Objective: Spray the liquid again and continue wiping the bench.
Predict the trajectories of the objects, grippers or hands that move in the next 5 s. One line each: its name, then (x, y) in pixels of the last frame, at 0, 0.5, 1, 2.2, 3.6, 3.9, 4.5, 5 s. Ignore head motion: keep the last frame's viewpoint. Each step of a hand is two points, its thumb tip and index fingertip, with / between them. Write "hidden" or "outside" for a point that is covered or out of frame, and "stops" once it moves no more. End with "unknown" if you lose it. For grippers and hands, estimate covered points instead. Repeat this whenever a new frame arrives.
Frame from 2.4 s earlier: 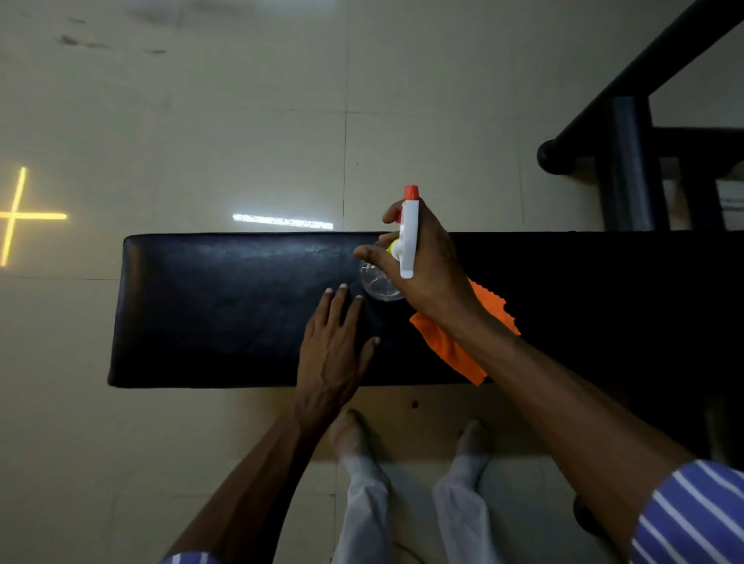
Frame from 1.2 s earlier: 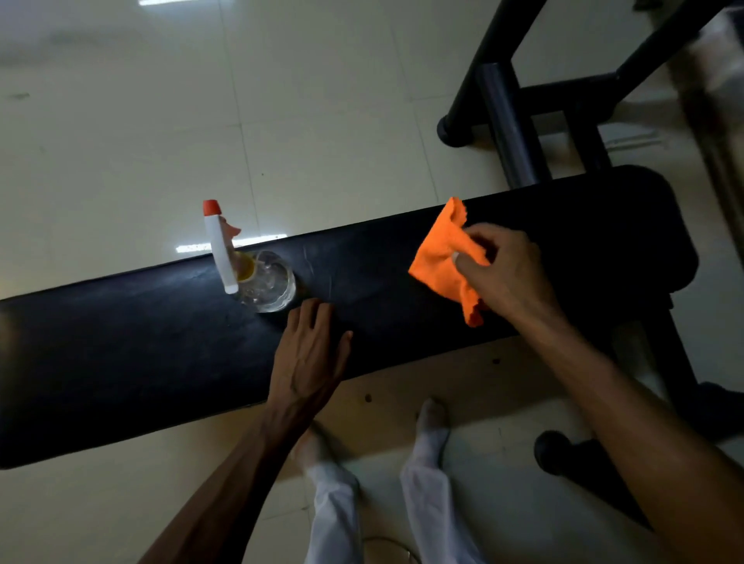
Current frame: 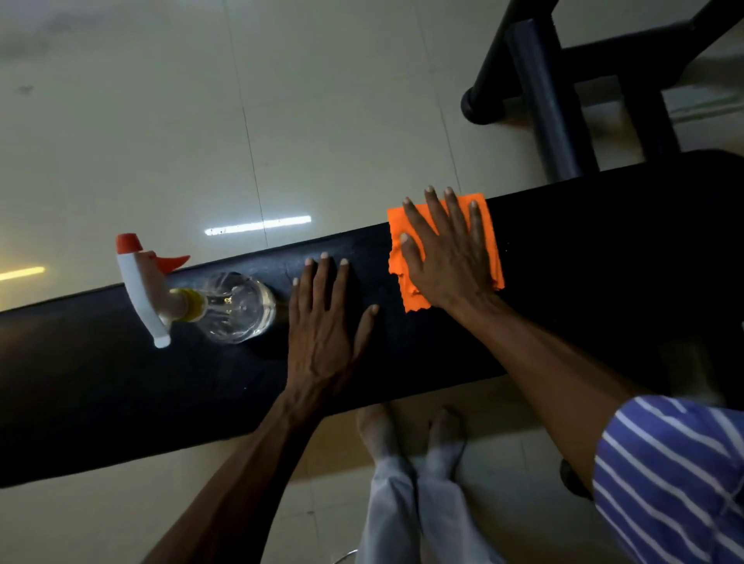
orange towel: (444, 250) (420, 251) (439, 251) (536, 241) (694, 182) (730, 167) outside outside
left hand: (369, 305)/(338, 262) (346, 311)/(319, 272) (357, 309)/(335, 267) (471, 275)/(449, 234) (603, 234)/(583, 194) (641, 224)/(628, 184) (704, 215)/(703, 174) (713, 213)/(722, 170)
right hand: (409, 234)/(413, 197) (385, 237)/(381, 203) (415, 251)/(408, 210) (509, 255)/(499, 212) (655, 192)/(649, 155) (703, 167)/(702, 130) outside outside

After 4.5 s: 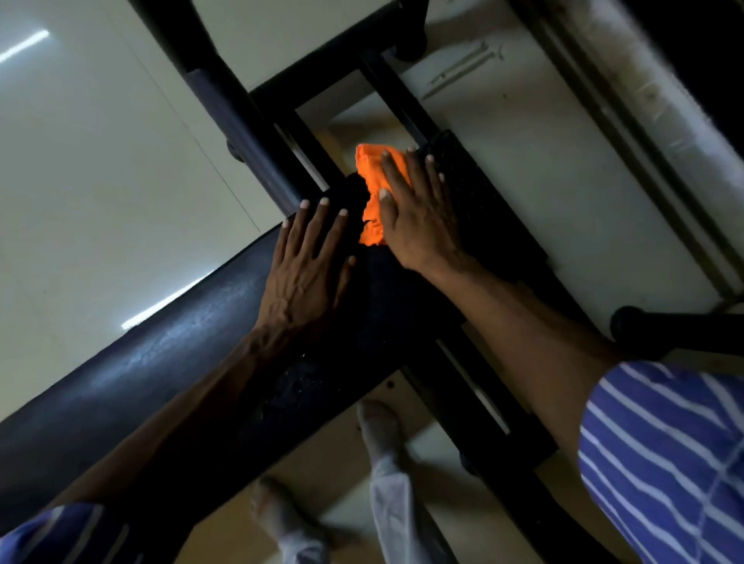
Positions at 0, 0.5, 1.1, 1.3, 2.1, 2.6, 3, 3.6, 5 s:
orange towel: (389, 191) (410, 208) (441, 276) (434, 298) (393, 325) (385, 313) (364, 328) (341, 356) (266, 413)
left hand: (349, 256)/(339, 211) (364, 246)/(358, 199) (364, 254)/(361, 208) (360, 265)/(359, 219) (335, 401)/(304, 320) (335, 401)/(298, 322) (310, 408)/(262, 335) (281, 458)/(238, 387) (161, 506)/(109, 463)
right hand: (385, 191)/(391, 152) (407, 203)/(416, 162) (434, 280)/(449, 242) (425, 303)/(431, 258) (378, 345)/(366, 299) (377, 330)/(360, 285) (352, 351)/(333, 304) (337, 366)/(319, 319) (268, 427)/(237, 389)

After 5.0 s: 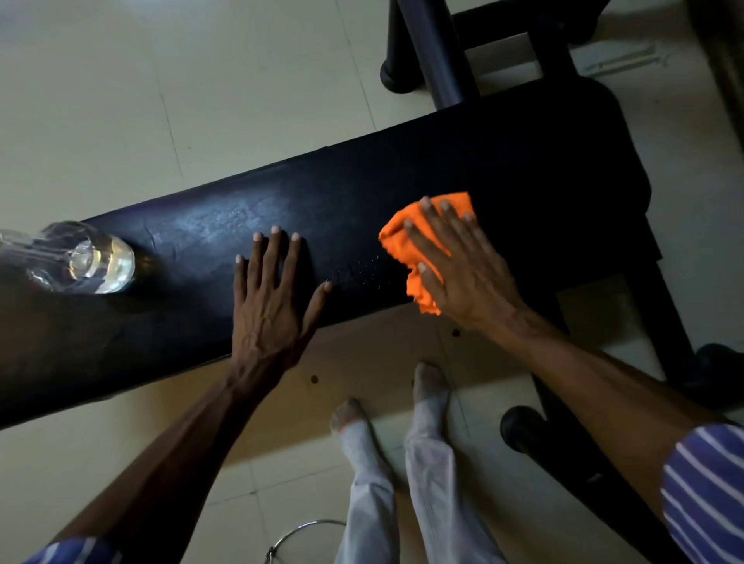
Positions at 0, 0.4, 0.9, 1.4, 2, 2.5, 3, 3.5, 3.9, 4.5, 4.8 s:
orange towel: (428, 244) (403, 267) (375, 281) (319, 287) (346, 288) (495, 223) (606, 195) (471, 233) (331, 275) (223, 322) (236, 321)
left hand: (322, 284)/(290, 236) (305, 292)/(273, 246) (272, 292)/(242, 247) (248, 304)/(223, 262) (257, 304)/(234, 262) (384, 261)/(365, 213) (452, 237)/(436, 192) (367, 269)/(351, 226) (210, 323)/(193, 280) (174, 339)/(153, 300) (226, 314)/(190, 258)
right hand: (424, 258)/(413, 213) (393, 284)/(383, 238) (368, 300)/(355, 256) (314, 305)/(297, 261) (344, 307)/(329, 262) (486, 229)/(497, 188) (603, 195)/(638, 158) (453, 243)/(466, 197) (312, 294)/(311, 246) (235, 318)/(235, 269) (262, 285)/(269, 235)

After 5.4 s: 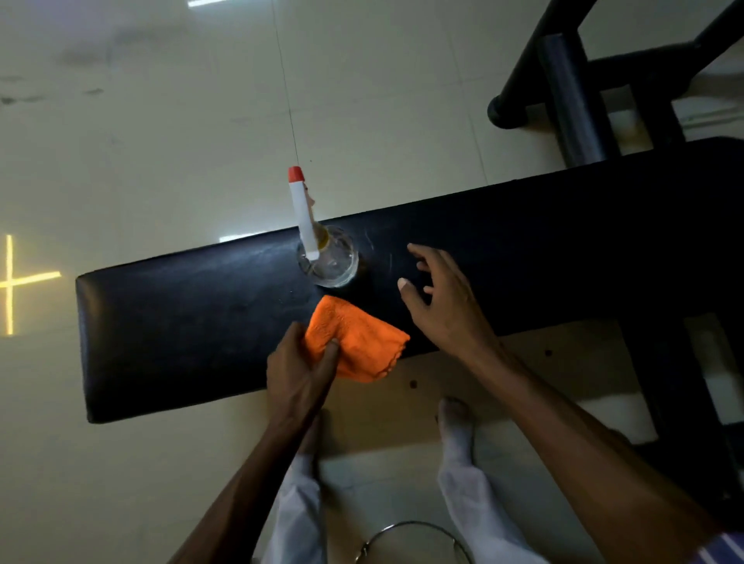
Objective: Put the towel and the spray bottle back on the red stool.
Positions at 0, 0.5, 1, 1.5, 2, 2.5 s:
orange towel: (355, 340) (267, 330) (313, 387) outside outside outside
clear spray bottle with white and red nozzle: (322, 247) (332, 245) (428, 378) outside outside outside
left hand: (339, 338)/(316, 351) (248, 318)/(229, 334) (313, 395)/(298, 403) outside outside outside
right hand: (401, 281)/(410, 244) (306, 250)/(317, 236) (405, 400)/(422, 401) outside outside outside

